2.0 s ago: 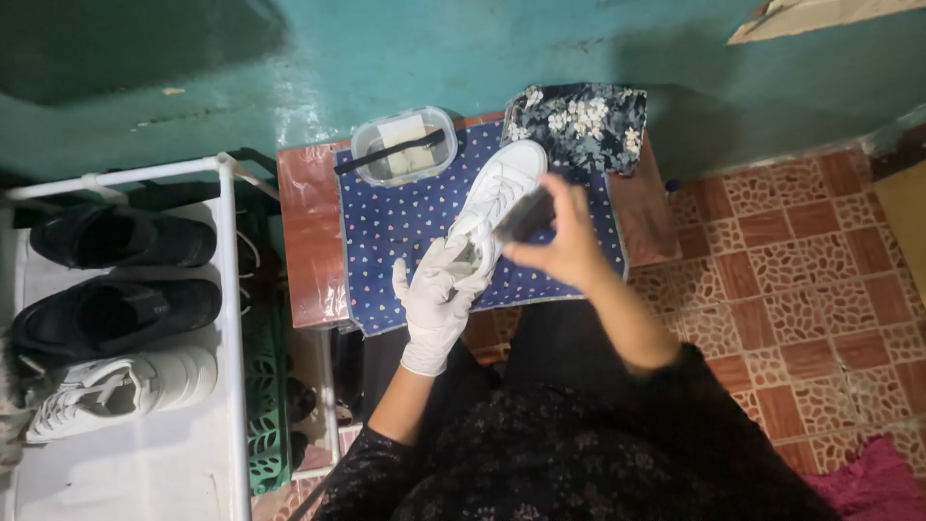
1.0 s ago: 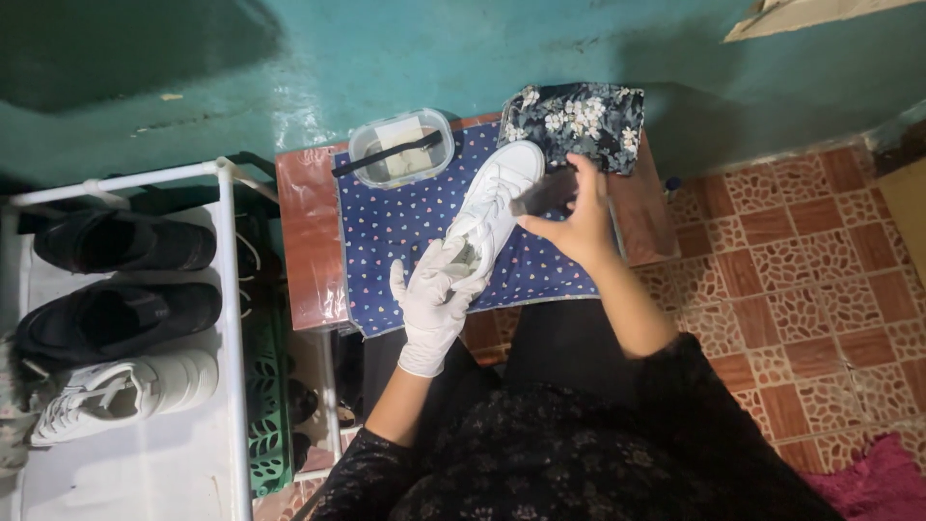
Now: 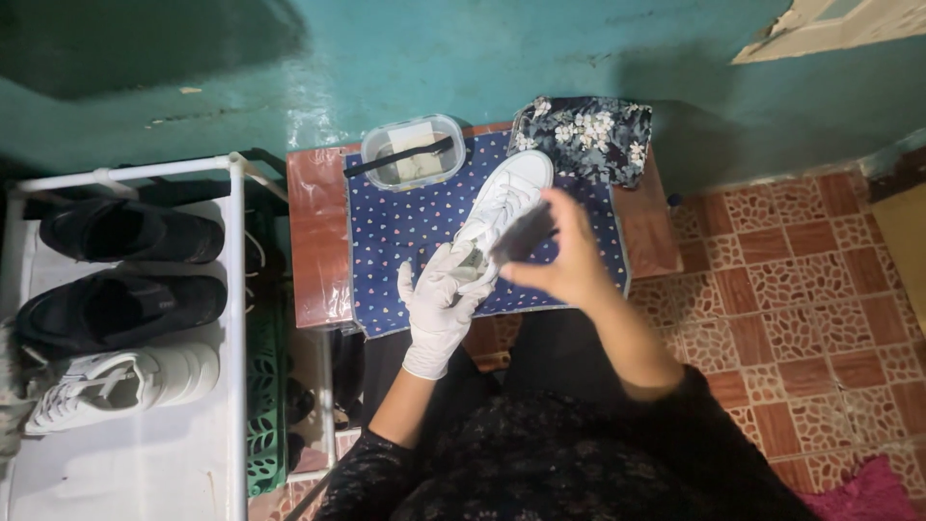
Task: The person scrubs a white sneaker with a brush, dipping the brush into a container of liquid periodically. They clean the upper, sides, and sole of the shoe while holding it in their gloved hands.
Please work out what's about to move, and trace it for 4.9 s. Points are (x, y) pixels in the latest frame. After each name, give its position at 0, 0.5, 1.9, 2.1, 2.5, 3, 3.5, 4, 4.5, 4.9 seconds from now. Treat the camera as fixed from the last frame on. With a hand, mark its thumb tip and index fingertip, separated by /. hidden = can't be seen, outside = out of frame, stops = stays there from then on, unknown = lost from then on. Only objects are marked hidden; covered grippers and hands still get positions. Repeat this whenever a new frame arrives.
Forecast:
black block scrub brush: (525, 236) (532, 228) (526, 243) (560, 206) (548, 206) (563, 200) (521, 241) (544, 224) (521, 240) (537, 235)
right hand: (502, 278)/(543, 193) (515, 261)/(557, 189) (511, 284)/(565, 201) (534, 232)/(602, 177) (520, 237)/(582, 167) (539, 225)/(598, 160) (504, 282)/(542, 203) (519, 256)/(574, 190) (505, 274)/(547, 202) (518, 267)/(565, 197)

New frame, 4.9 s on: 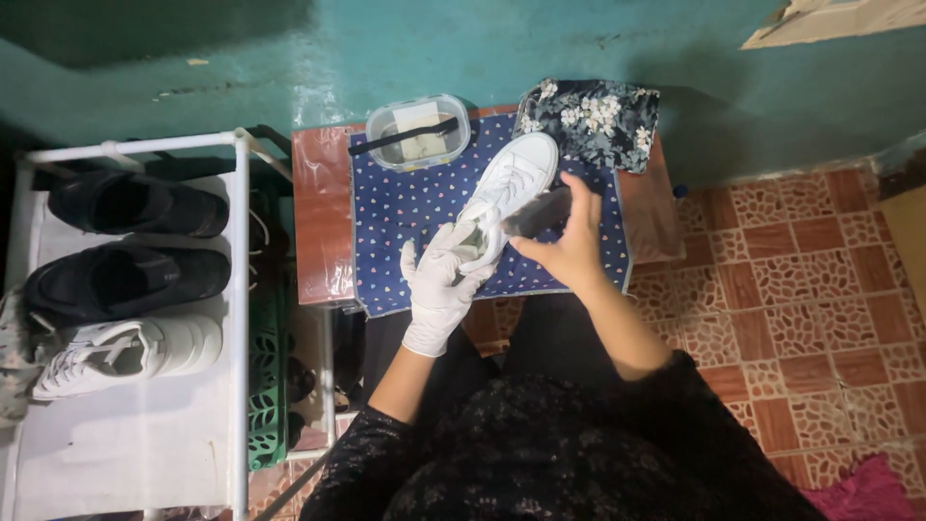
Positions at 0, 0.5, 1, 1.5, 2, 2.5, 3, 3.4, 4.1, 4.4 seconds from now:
white sneaker: (503, 198) (503, 202) (499, 197) (489, 189) stops
black block scrub brush: (538, 214) (506, 251) (559, 203) (493, 249) (516, 206) (495, 255) (504, 222) (493, 190) (487, 230) (492, 238)
left hand: (491, 270)/(480, 257) (487, 275)/(455, 226) (472, 254)/(455, 252) (458, 247)/(443, 240) (461, 252)/(445, 245) (464, 253)/(448, 246) (468, 254)/(452, 244) (467, 252)/(450, 239) (470, 255)/(451, 241) (467, 261)/(450, 246)
right hand: (518, 246)/(568, 176) (491, 294)/(524, 210) (541, 229)/(608, 173) (486, 295)/(501, 212) (506, 247)/(536, 167) (494, 300)/(491, 216) (486, 263)/(528, 178) (477, 236)/(516, 143) (477, 262)/(505, 185) (478, 274)/(499, 199)

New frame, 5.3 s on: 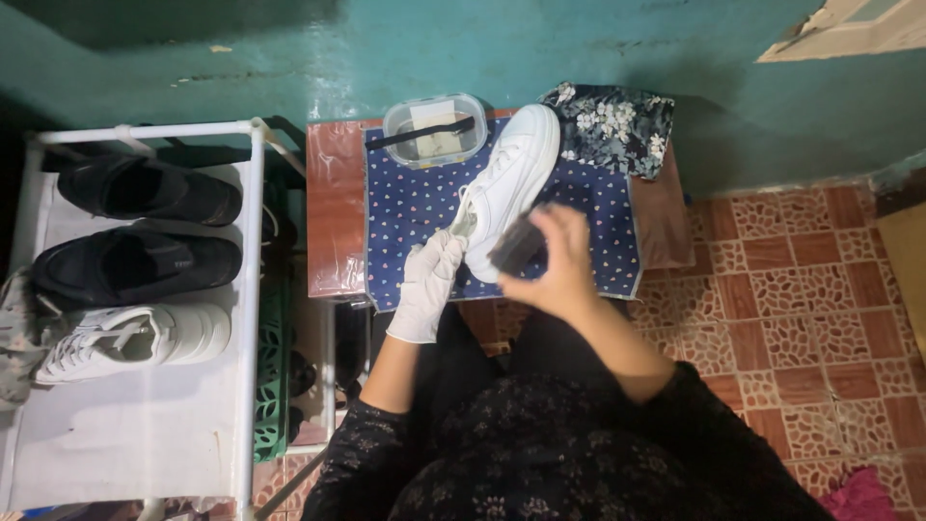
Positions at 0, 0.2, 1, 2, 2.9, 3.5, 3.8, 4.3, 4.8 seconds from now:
black block scrub brush: (517, 245) (505, 257) (530, 230) (530, 271) (540, 261) (532, 265) (530, 261) (557, 200) (559, 190)
left hand: (470, 237)/(462, 236) (477, 230)/(475, 231) (500, 238)/(496, 240) (479, 241)/(478, 241) (483, 246)/(483, 250) (481, 244)/(481, 249) (484, 242)/(485, 245) (481, 240)/(482, 244) (478, 241)/(477, 247)
right hand: (502, 278)/(533, 215) (490, 295)/(517, 230) (511, 262)/(556, 202) (519, 309)/(538, 243) (532, 306)/(550, 225) (527, 309)/(540, 229) (526, 306)/(536, 224) (546, 245)/(575, 160) (546, 232)/(577, 149)

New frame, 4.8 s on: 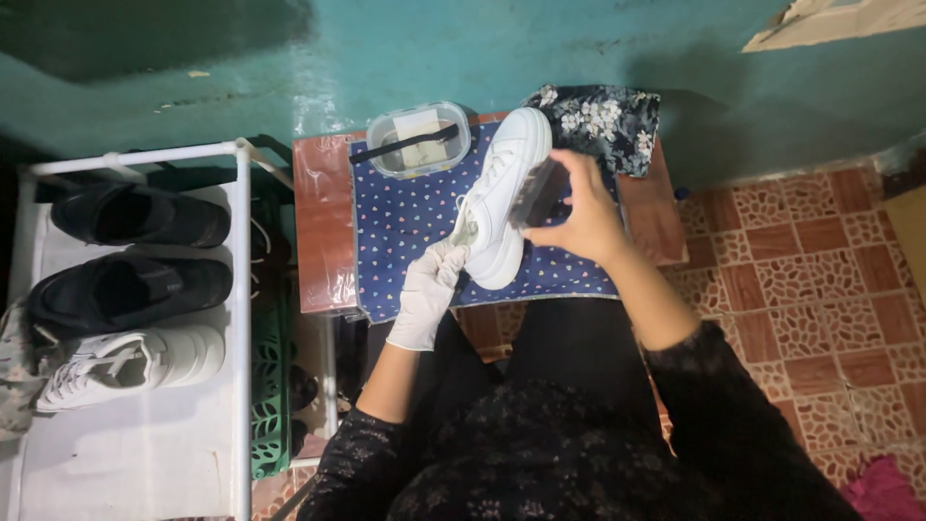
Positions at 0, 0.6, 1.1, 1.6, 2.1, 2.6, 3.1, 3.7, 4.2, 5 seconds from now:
white sneaker: (503, 194) (501, 192) (504, 192) (503, 193) (499, 189) (496, 187) (503, 191) (499, 195) (517, 200) (529, 201)
black block scrub brush: (538, 194) (539, 179) (525, 232) (543, 200) (543, 194) (538, 177) (533, 234) (522, 243) (544, 259) (626, 219)
left hand: (463, 249)/(463, 254) (467, 242)/(468, 251) (467, 247)/(469, 255) (460, 250)/(461, 257) (461, 243)/(465, 251) (464, 247)/(465, 251) (473, 249)/(472, 252) (464, 243)/(462, 253) (510, 262)/(513, 249) (517, 235)/(497, 230)
right hand: (528, 237)/(553, 153) (530, 225)/(554, 136) (528, 279)/(523, 189) (535, 243)/(555, 158) (530, 236)/(559, 158) (525, 218)/(551, 139) (516, 279)/(550, 203) (504, 280)/(545, 211) (522, 300)/(574, 230) (592, 253)/(691, 200)

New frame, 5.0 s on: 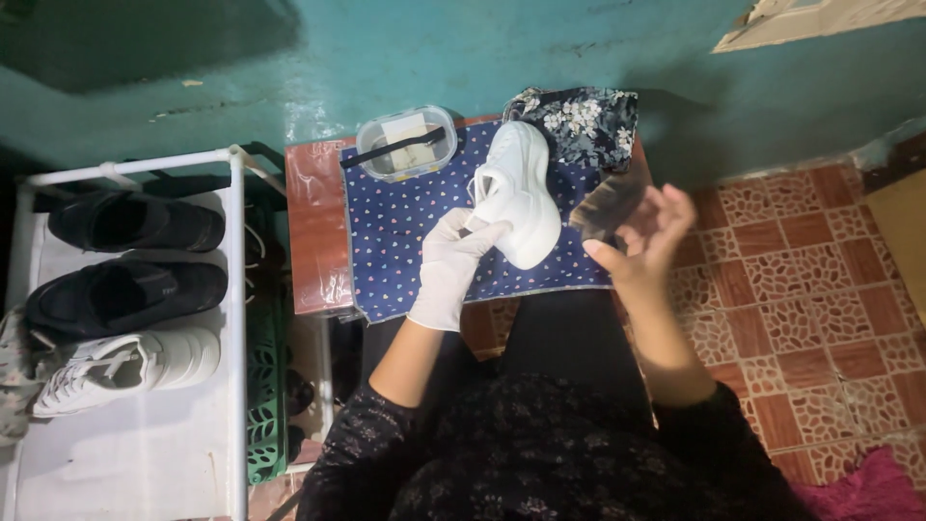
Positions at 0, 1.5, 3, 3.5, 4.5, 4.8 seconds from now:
white sneaker: (515, 194) (503, 198) (487, 188) (495, 191) (501, 197) (500, 200)
black block scrub brush: (608, 205) (543, 253) (556, 203) (554, 201) (537, 198) (541, 190)
left hand: (505, 227)/(486, 223) (513, 259)/(493, 257) (447, 213)/(455, 196) (454, 201)/(442, 195) (502, 215)/(483, 175) (485, 233)/(483, 179)
right hand: (576, 240)/(667, 185) (525, 301)/(559, 232) (541, 233)/(606, 164) (547, 227)/(611, 163) (530, 235)/(573, 151) (535, 223)/(586, 146)

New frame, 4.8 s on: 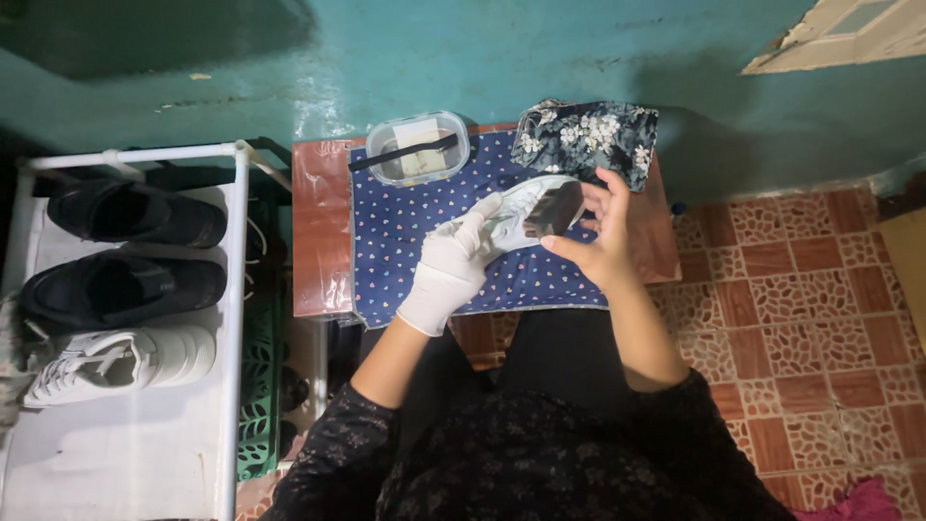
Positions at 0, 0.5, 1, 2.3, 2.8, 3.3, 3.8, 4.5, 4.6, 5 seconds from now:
white sneaker: (511, 219) (510, 221) (510, 224) (523, 229) (518, 238) (501, 237) (487, 237) (492, 237) stops
black block scrub brush: (554, 210) (559, 211) (557, 207) (577, 179) (549, 170) (416, 138) (423, 147) (469, 136) (469, 136) (458, 144)
clear plastic container with black toothbrush: (417, 149) (417, 149) (417, 149) (417, 149) (417, 149) (417, 149) (413, 156) (453, 151) (452, 152) (439, 154)
left hand: (494, 250)/(495, 196) (487, 243)/(472, 236) (489, 244)/(470, 234) (498, 228)/(483, 189) (497, 243)/(505, 219) (499, 247)/(504, 236) (492, 243)/(499, 232) (492, 246)/(500, 237) stops
right hand: (545, 243)/(604, 168) (548, 244)/(613, 173) (543, 236)/(610, 171) (566, 195)/(642, 145) (533, 189)/(600, 123) (395, 136)/(438, 91) (407, 148)/(443, 99) (455, 139)/(496, 89) (457, 140)/(498, 88) (434, 159)/(477, 99)

